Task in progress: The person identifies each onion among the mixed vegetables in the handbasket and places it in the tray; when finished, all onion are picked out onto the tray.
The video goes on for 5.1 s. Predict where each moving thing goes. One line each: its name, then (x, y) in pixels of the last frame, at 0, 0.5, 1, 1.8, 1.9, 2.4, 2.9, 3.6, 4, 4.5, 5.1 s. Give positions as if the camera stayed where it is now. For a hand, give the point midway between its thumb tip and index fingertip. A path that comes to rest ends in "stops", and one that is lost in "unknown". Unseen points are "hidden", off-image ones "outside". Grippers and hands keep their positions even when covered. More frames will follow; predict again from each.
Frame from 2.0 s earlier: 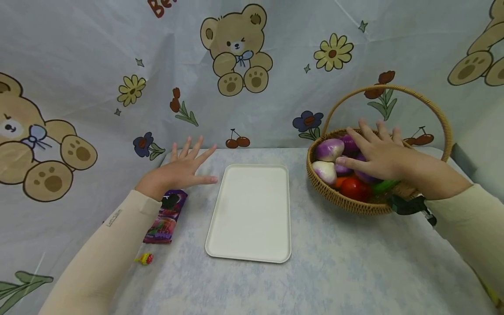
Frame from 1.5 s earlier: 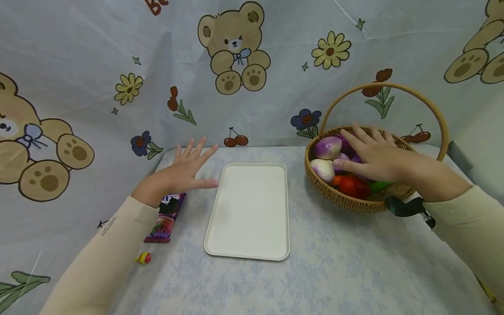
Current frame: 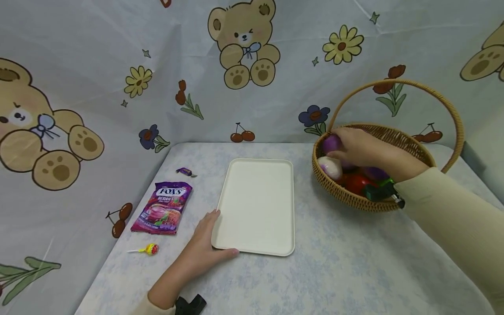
large purple and white onion: (332, 144) (334, 141) (317, 144) (279, 216) (280, 223) (279, 231) (283, 236) stops
right hand: (333, 144) (333, 141) (317, 144) (276, 216) (276, 221) (275, 231) (277, 239) (280, 226) (292, 202) (332, 160) (372, 137)

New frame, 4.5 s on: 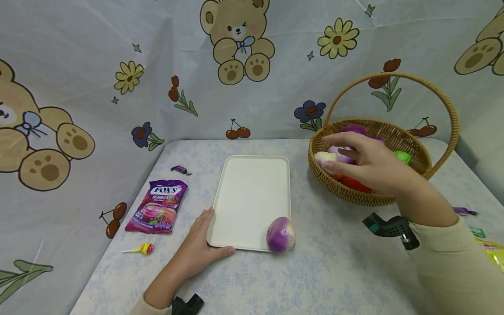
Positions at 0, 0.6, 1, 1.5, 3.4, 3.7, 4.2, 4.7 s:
dark violet onion: (371, 161) (371, 161) (371, 161) (368, 158) (297, 165) (278, 187) (274, 200) (274, 204)
right hand: (328, 155) (368, 132) (365, 141) (363, 150) (292, 166) (273, 189) (269, 202) (270, 204)

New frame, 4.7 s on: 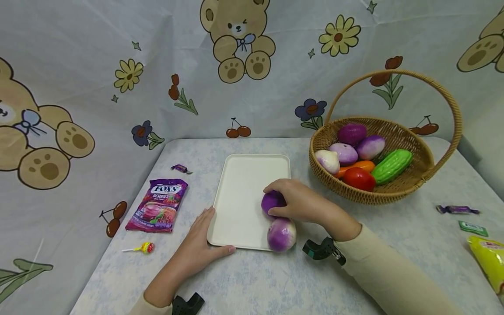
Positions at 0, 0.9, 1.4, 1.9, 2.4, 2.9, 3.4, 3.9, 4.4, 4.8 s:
white onion with purple base: (327, 161) (327, 161) (327, 161) (327, 161) (327, 161) (326, 161) (327, 159) (328, 147) (308, 137) (281, 155)
right hand: (271, 203) (268, 166) (312, 127) (324, 131) (324, 146) (324, 157) (325, 158) (328, 146) (309, 138) (282, 156)

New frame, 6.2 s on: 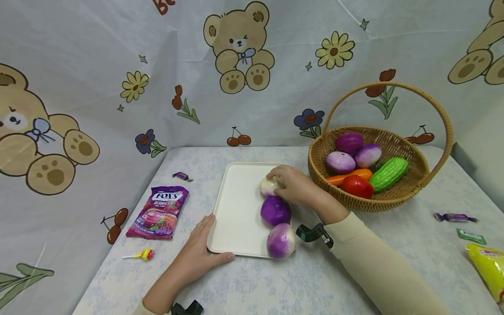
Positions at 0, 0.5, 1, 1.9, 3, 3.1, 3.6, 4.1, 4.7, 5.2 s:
magenta onion: (350, 143) (350, 143) (350, 143) (350, 143) (349, 141) (348, 141) (350, 142) (352, 138) (316, 141) (253, 202)
right hand: (273, 185) (272, 180) (295, 154) (343, 128) (348, 140) (348, 140) (351, 139) (352, 135) (318, 142) (254, 203)

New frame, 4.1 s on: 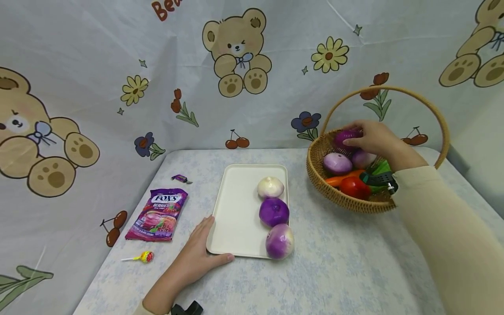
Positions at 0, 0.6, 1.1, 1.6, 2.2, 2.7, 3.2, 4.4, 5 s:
magenta onion: (348, 139) (313, 142) (252, 202) (240, 233) (247, 238) stops
right hand: (348, 136) (315, 143) (253, 203) (238, 235) (238, 234) (247, 214) (284, 167) (348, 129) (358, 147)

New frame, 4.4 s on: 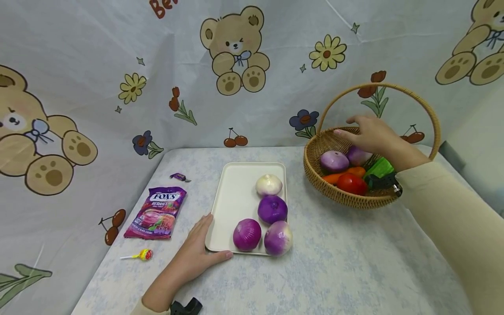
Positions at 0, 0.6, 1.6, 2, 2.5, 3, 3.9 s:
violet onion with pale tip: (359, 155) (358, 156) (355, 141) (330, 137) (274, 165) (241, 194) (242, 207)
right hand: (345, 127) (355, 144) (355, 135) (329, 132) (274, 161) (238, 193) (243, 201)

